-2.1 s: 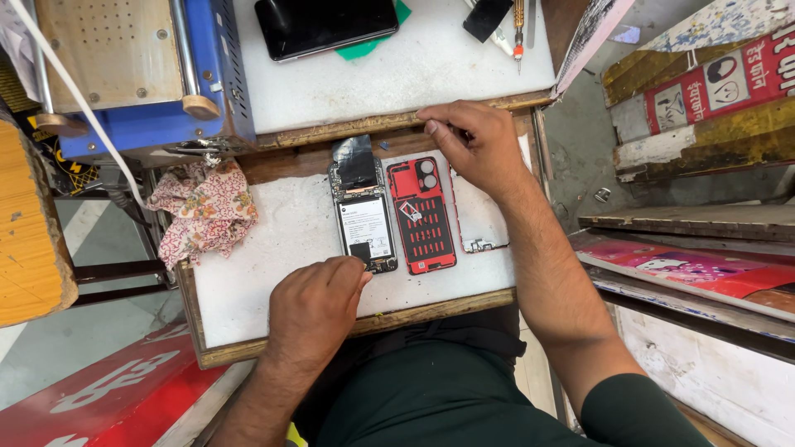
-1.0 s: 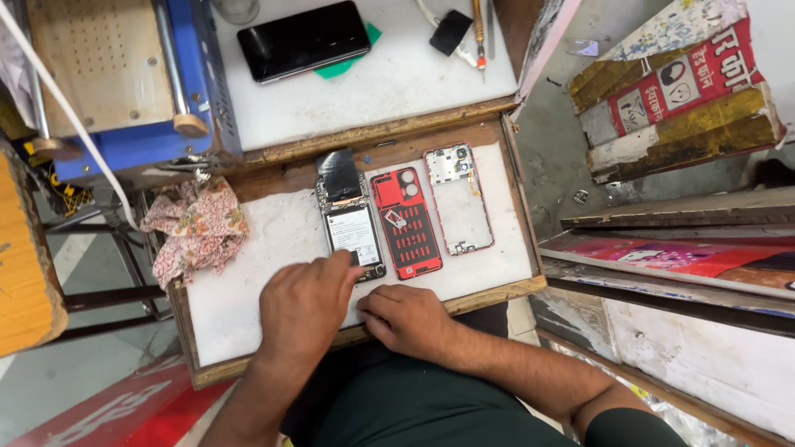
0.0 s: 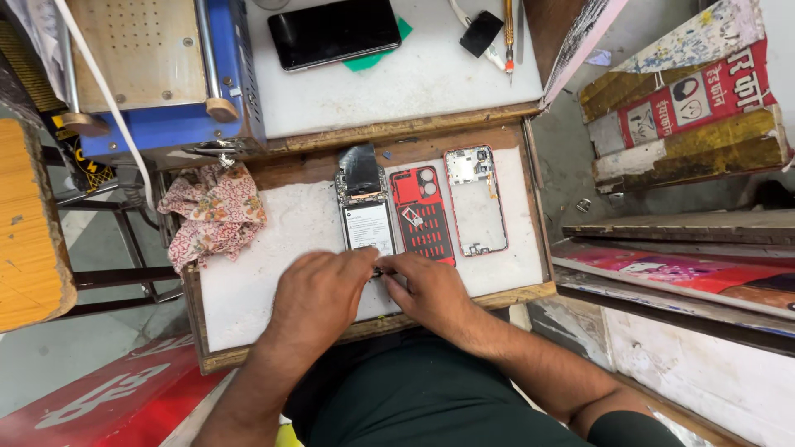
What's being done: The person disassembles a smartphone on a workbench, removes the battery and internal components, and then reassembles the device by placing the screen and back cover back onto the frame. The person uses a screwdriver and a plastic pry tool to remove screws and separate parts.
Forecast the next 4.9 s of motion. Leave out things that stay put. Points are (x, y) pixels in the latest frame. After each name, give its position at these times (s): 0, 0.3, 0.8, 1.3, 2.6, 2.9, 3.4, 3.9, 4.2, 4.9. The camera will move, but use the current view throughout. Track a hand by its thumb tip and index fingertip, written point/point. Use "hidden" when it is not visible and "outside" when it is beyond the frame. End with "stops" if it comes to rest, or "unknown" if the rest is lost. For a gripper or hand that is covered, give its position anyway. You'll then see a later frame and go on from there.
red-handled pry blade tool: hidden (346, 264) (305, 262) (344, 266) (303, 245) (301, 240) stops
left hand: (370, 271)/(366, 253) (368, 262)/(349, 241) (327, 255)/(297, 233) (365, 264)/(341, 239) (319, 244)/(301, 211) (316, 240)/(296, 206) (313, 239)/(299, 208) stops
right hand: (385, 282)/(383, 263) (381, 283)/(378, 261) (422, 251)/(423, 244) (414, 267)/(408, 255) (374, 284)/(365, 259) (383, 280)/(371, 260) (397, 271)/(371, 262) (398, 269)/(383, 263) stops

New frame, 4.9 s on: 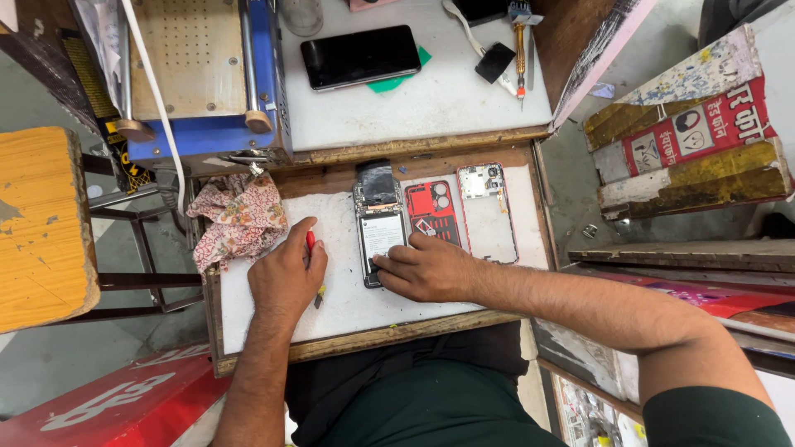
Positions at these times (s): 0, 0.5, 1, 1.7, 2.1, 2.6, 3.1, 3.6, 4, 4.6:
left hand: (318, 244)/(310, 218) (321, 259)/(305, 230) (371, 297)/(360, 279) (369, 297)/(358, 272) stops
right hand: (397, 279)/(383, 270) (403, 269)/(388, 254) (429, 280)/(403, 248) (436, 254)/(415, 234) (433, 258)/(413, 239) (429, 254)/(411, 237) (432, 257)/(412, 240) (441, 249)/(421, 236) stops

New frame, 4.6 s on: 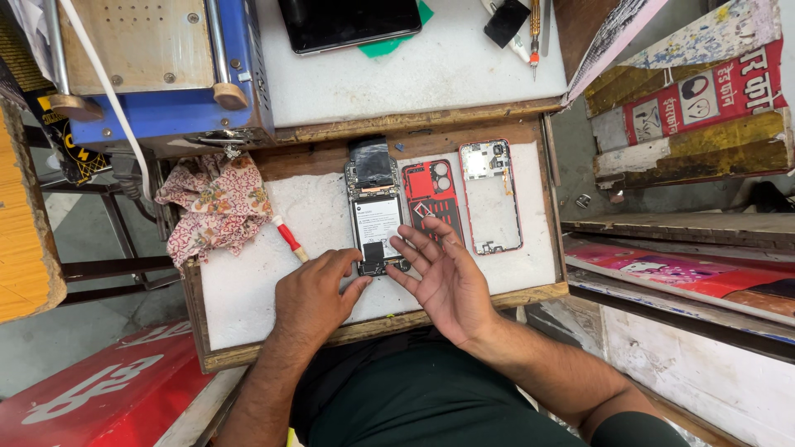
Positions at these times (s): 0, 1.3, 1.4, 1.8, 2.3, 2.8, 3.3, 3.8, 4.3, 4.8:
left hand: (369, 283)/(356, 258) (374, 267)/(369, 261) (374, 267)/(371, 262) (376, 269)/(370, 261) (366, 258)/(363, 251) (364, 284)/(356, 256) (367, 281)/(359, 254) (364, 279)/(358, 253) (364, 272)/(358, 250) (368, 268)/(363, 249)
right hand: (448, 237)/(426, 222) (416, 311)/(405, 307) (415, 312)/(405, 307) (403, 303)/(398, 291) (399, 295)/(394, 275) (408, 300)/(399, 255) (405, 309)/(401, 252) (410, 304)/(392, 273) (400, 282)/(385, 262) (384, 262)/(376, 239)

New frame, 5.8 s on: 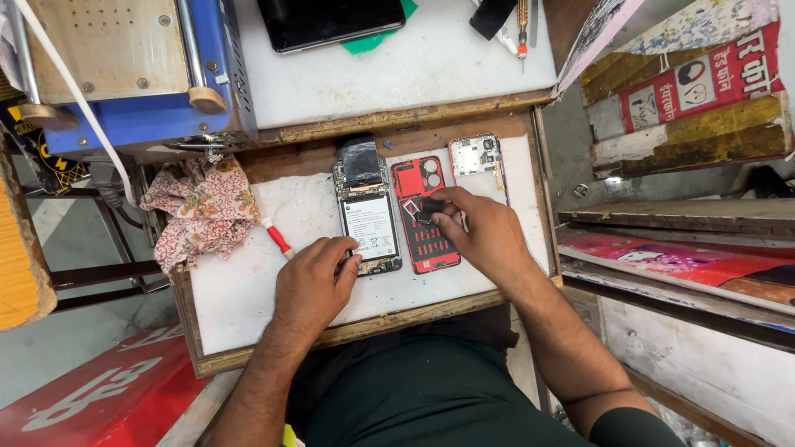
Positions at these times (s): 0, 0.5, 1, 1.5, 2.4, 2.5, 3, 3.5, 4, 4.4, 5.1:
left hand: (357, 259)/(351, 245) (365, 255)/(356, 238) (366, 257)/(356, 239) (379, 221)/(382, 185) (366, 201)/(379, 177) (364, 197)/(379, 180) (363, 190)/(379, 169) (369, 189)/(379, 175) (371, 199)/(383, 184) (369, 195)/(383, 183) (385, 202)/(379, 191)
right hand: (436, 218)/(438, 196) (449, 336)/(429, 327) (430, 353)/(404, 345) (434, 318)/(426, 299) (416, 323)/(409, 301) (417, 320)/(409, 300) (448, 339)/(439, 331) (426, 215)/(411, 217) (480, 162)/(465, 158) (468, 170)/(454, 166) (452, 175)/(436, 174)

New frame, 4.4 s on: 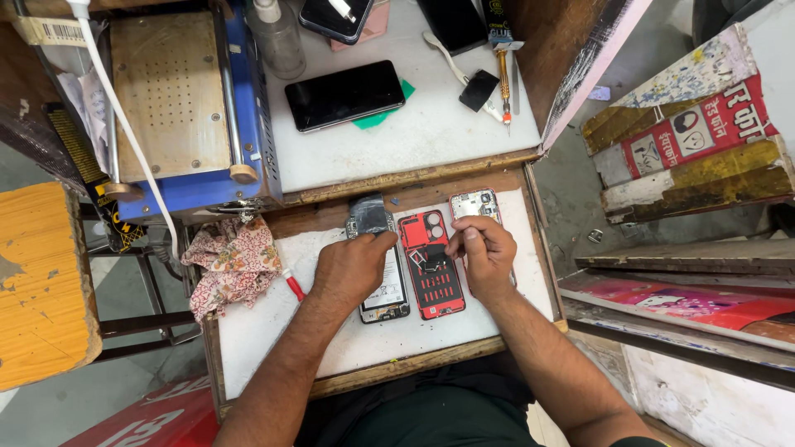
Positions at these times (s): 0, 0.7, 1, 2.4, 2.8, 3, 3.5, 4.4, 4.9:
left hand: (379, 250)/(392, 239) (394, 256)/(389, 246) (400, 266)/(388, 248) (397, 261)/(390, 241) (390, 264)/(384, 245) (373, 279)/(362, 275) (379, 279)/(366, 282) stops
right hand: (468, 225)/(455, 223) (453, 230)/(439, 230) (452, 232)/(438, 230) (441, 229)/(426, 226) (450, 232)/(435, 226) (449, 237)/(425, 209) (417, 235)/(400, 202) (406, 237)/(385, 212) (398, 252)/(397, 245)

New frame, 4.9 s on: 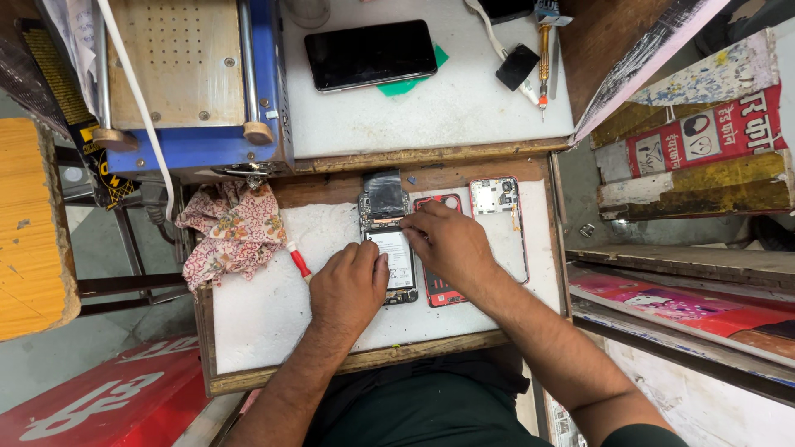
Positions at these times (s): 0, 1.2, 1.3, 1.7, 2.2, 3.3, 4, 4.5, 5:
right hand: (408, 233)/(406, 225) (402, 235)/(406, 230) (402, 234)/(407, 230) (401, 232)/(408, 228) (405, 233)/(409, 225) (406, 233)/(413, 226) (408, 240)/(403, 219) (419, 227)/(423, 218) (417, 254)/(414, 230)

